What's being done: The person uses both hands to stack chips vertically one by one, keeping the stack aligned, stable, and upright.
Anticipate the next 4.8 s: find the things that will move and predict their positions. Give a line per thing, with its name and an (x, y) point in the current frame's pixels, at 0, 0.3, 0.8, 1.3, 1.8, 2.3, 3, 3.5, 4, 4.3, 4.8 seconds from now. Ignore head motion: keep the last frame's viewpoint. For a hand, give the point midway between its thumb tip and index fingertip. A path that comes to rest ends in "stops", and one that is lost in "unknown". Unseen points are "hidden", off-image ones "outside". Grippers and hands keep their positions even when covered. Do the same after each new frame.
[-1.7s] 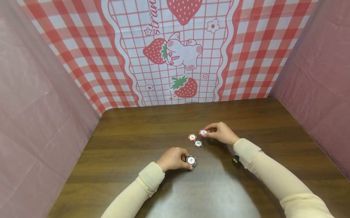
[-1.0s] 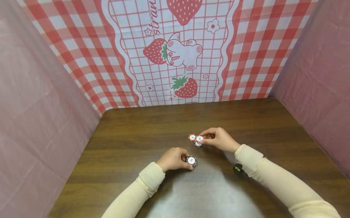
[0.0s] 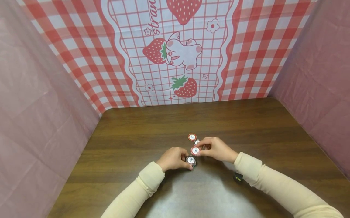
red and white poker chip: (195, 151) (195, 153) (194, 155) (193, 156) (192, 158) stops
right hand: (199, 151) (198, 153) (197, 155) (196, 157) (195, 158) (194, 159) (195, 159) (195, 158) (198, 147) (201, 141) (203, 140)

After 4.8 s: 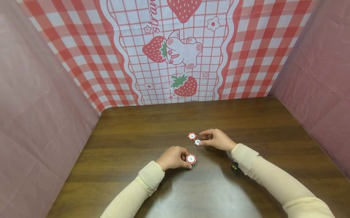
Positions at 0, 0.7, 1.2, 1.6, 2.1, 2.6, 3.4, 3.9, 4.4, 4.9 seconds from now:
black and white poker chip: (197, 142) (197, 142) (197, 142) (198, 143) (200, 141) (203, 139) (206, 137) (203, 142) (198, 149) (196, 154)
right hand: (203, 139) (200, 142) (200, 143) (200, 144) (203, 142) (206, 140) (209, 138) (206, 143) (201, 149) (199, 154)

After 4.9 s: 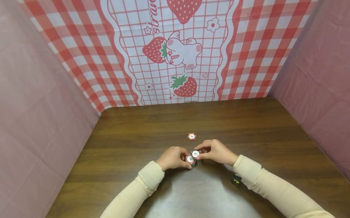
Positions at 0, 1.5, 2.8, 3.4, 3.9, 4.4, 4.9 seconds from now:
black and white poker chip: (196, 154) (190, 158) stops
right hand: (198, 154) (193, 158) (193, 158) (195, 150) (200, 139) (201, 134) (199, 134)

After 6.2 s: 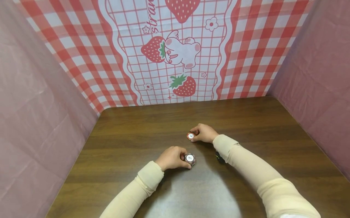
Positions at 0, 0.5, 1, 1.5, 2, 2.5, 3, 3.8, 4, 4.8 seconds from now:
red and white poker chip: (191, 136) (191, 136) (192, 138) (195, 138) (199, 133) (203, 134) (203, 138) (196, 147) (194, 149) (189, 156)
right hand: (194, 135) (193, 136) (195, 138) (198, 138) (202, 134) (206, 134) (205, 138) (198, 147) (197, 149) (191, 157)

